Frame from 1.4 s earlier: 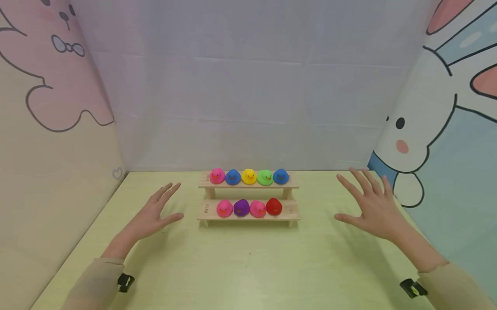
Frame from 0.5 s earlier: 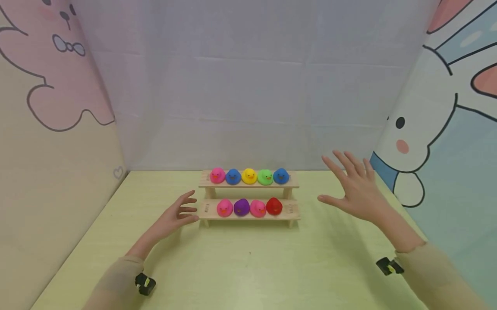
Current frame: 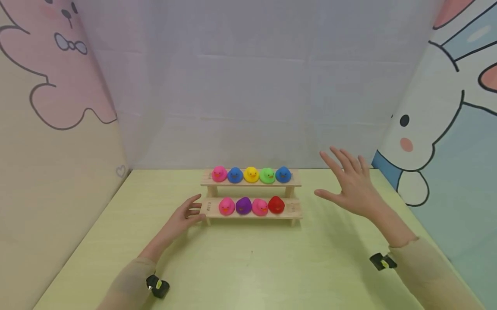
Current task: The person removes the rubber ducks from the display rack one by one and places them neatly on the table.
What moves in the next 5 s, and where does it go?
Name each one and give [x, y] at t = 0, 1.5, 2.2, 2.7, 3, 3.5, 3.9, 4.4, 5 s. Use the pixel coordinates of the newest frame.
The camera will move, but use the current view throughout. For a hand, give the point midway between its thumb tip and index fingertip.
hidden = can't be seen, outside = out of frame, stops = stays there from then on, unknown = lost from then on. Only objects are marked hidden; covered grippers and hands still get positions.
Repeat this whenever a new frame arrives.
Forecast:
right hand: [317, 174] [309, 164] [302, 163] [295, 165] [289, 168] [284, 170] stops

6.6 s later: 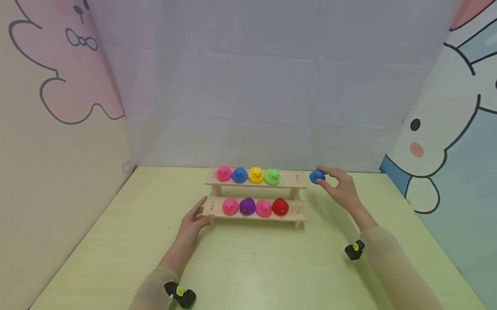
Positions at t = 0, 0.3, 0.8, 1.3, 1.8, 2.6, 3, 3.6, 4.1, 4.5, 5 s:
blue rubber duck: [317, 177] [314, 183] [312, 194] stops
right hand: [316, 175] [314, 181] [311, 190] [311, 193] [311, 193] [316, 185] [319, 178] [312, 167] [291, 166] [277, 171] [272, 174]

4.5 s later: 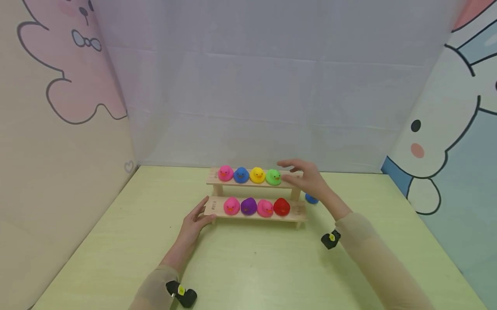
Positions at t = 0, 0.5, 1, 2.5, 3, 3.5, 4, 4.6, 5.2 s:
green rubber duck: [273, 177] [273, 176] [273, 176] [307, 170] [322, 174] [329, 180] [330, 188] [329, 196] [329, 197]
right hand: [278, 171] [274, 174] [272, 175] [309, 168] [323, 173] [329, 178] [330, 186] [329, 193] [328, 194]

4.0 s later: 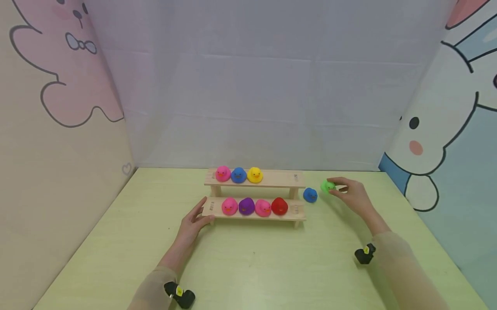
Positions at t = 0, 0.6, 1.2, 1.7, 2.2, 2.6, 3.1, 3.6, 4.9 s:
green rubber duck: [328, 187] [327, 195] stops
right hand: [327, 185] [327, 192] [326, 193] [326, 192] [327, 188] [323, 181] [314, 172] [294, 167] unknown

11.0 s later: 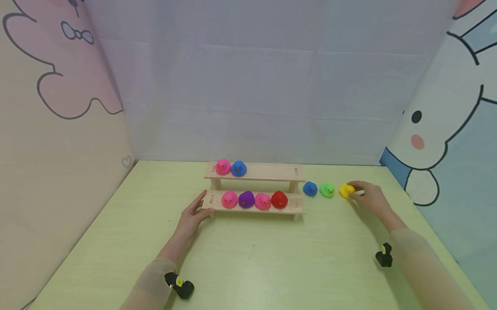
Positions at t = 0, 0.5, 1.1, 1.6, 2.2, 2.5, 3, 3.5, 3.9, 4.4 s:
right hand: [347, 189] [346, 190] [346, 188] [342, 181] [319, 165] [301, 159] [268, 156] [246, 158] [237, 164] [234, 166]

